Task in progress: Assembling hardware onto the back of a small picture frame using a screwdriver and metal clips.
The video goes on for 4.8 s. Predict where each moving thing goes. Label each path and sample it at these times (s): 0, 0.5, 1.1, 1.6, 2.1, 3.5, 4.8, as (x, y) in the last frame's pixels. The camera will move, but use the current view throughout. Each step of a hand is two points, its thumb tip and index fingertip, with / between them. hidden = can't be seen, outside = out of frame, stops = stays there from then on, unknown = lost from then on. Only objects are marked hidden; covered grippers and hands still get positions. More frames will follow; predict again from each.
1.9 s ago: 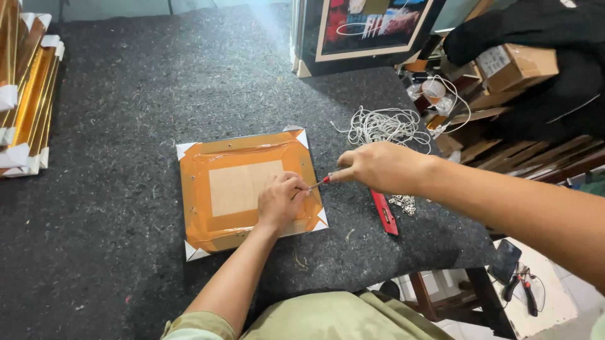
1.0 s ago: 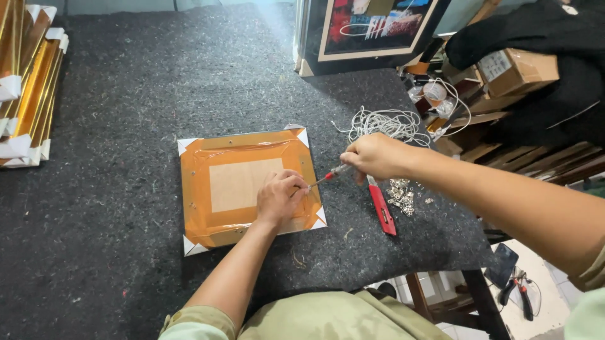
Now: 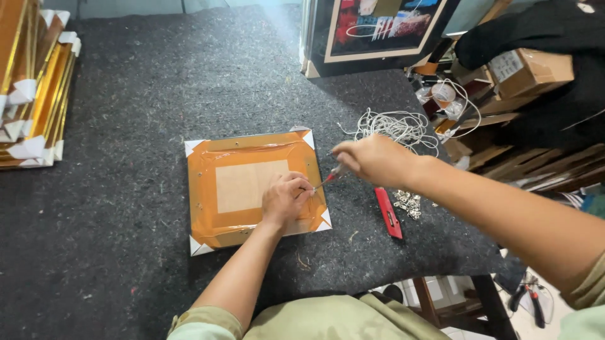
screwdriver with red and grey handle: (332, 176) (369, 182) (356, 189) (350, 189) (350, 189) (351, 189) (329, 170)
small metal hanger clip: (312, 191) (312, 191) (314, 189) (314, 190) hidden hidden (303, 182)
left hand: (310, 194)/(309, 192) (311, 195)/(311, 191) (309, 197)/(313, 186) (307, 203)/(311, 181) (307, 204)/(314, 189) (311, 194)/(309, 192) (300, 186)/(301, 179)
right hand: (342, 158)/(337, 155) (390, 191)/(384, 201) (362, 203)/(352, 207) (354, 205)/(346, 210) (347, 221)/(356, 201) (350, 219)/(358, 201) (314, 193)/(334, 177)

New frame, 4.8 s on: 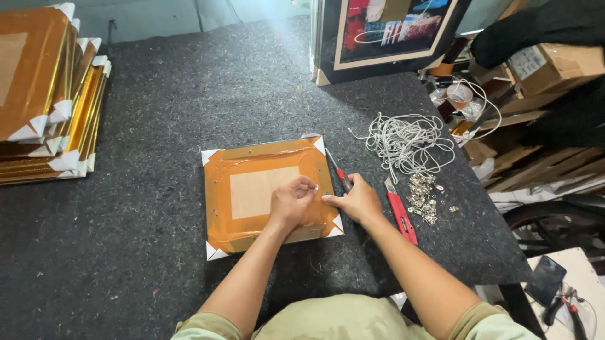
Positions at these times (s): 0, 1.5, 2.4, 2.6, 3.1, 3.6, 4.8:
screwdriver with red and grey handle: (341, 176) (356, 201) (356, 200) (354, 197) (354, 198) (350, 192) (339, 177)
left hand: (312, 193)/(313, 185) (321, 189)/(321, 183) (323, 191)/(322, 184) (323, 192)/(324, 185) (320, 191)/(322, 184) (324, 191)/(324, 185) (321, 191)/(325, 188)
right hand: (326, 199)/(346, 183) (369, 213)/(363, 198) (367, 214)/(362, 200) (367, 214)/(361, 195) (367, 216)/(361, 197) (367, 206)/(358, 189) (347, 183)/(343, 182)

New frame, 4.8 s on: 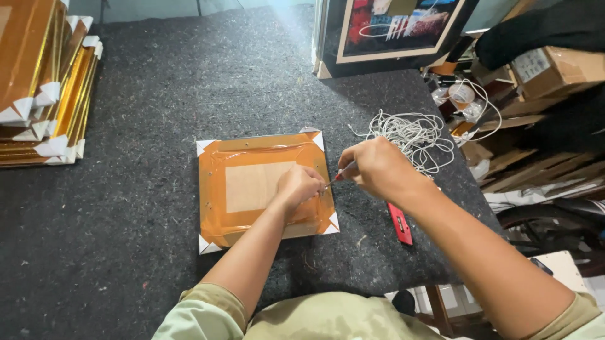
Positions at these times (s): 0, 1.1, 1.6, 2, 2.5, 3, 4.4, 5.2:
right hand: (347, 182)/(344, 181) (348, 176)/(351, 155) (341, 170)/(366, 170) (343, 171)/(346, 176) (358, 180)/(339, 184) (375, 180)/(356, 189) (348, 181)/(352, 182) (350, 184)/(359, 165)

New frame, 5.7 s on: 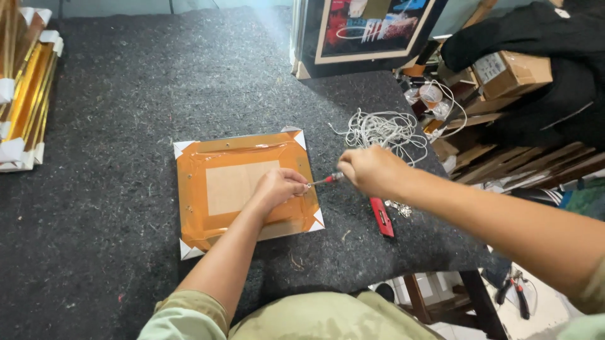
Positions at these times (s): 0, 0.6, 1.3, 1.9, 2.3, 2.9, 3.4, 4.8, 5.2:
right hand: (337, 172)/(342, 172) (344, 162)/(347, 174) (332, 165)/(336, 169) (337, 155)/(344, 161) (334, 170)/(327, 169) (329, 162)/(334, 167) (356, 174)/(335, 177) (356, 170)/(335, 177) (336, 163)/(338, 168)

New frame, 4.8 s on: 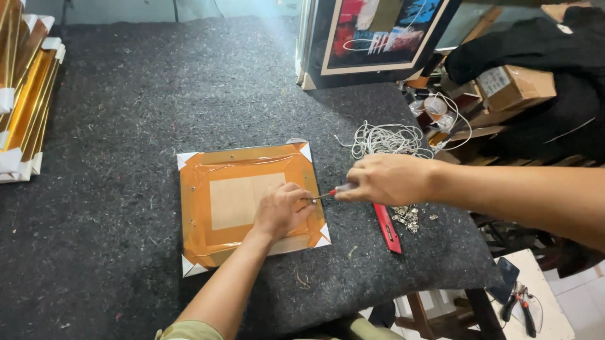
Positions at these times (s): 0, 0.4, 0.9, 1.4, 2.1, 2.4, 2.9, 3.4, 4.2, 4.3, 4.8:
right hand: (365, 189)/(343, 195) (344, 181)/(346, 185) (348, 187)/(349, 189) (350, 193)/(335, 196) (346, 178)/(340, 183) (357, 185)/(353, 167) (352, 172)/(349, 175) (346, 182)/(341, 184) (343, 169)/(337, 172) (341, 177)/(344, 162) (345, 166)/(341, 169)

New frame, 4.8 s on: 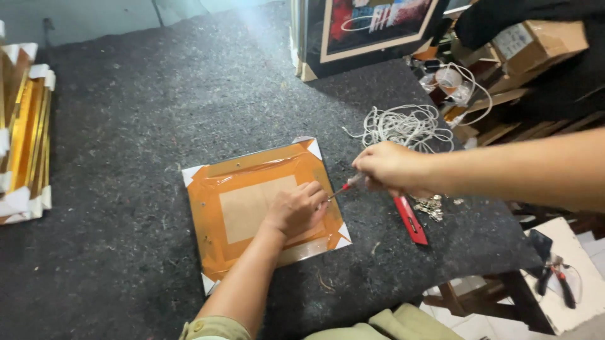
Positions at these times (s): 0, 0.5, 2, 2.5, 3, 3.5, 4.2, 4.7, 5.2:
screwdriver with red and grey handle: (346, 186) (348, 193) (344, 187) (345, 197) (345, 191) (349, 193) (347, 196) (364, 212) (361, 201)
left hand: (324, 204)/(319, 204) (325, 204)/(320, 205) (322, 203)/(317, 205) (320, 206)/(318, 204) (323, 203)/(317, 204) (323, 203)/(317, 203) (322, 205)/(317, 205) (328, 205)/(321, 202) (321, 225)/(319, 208)
right hand: (358, 166)/(354, 168) (358, 192)/(344, 191) (350, 183)/(346, 180) (366, 203)/(358, 209) (384, 183)/(361, 187) (366, 191)/(355, 187) (374, 201)/(350, 204) (378, 210)/(374, 216) (369, 236)/(372, 203)

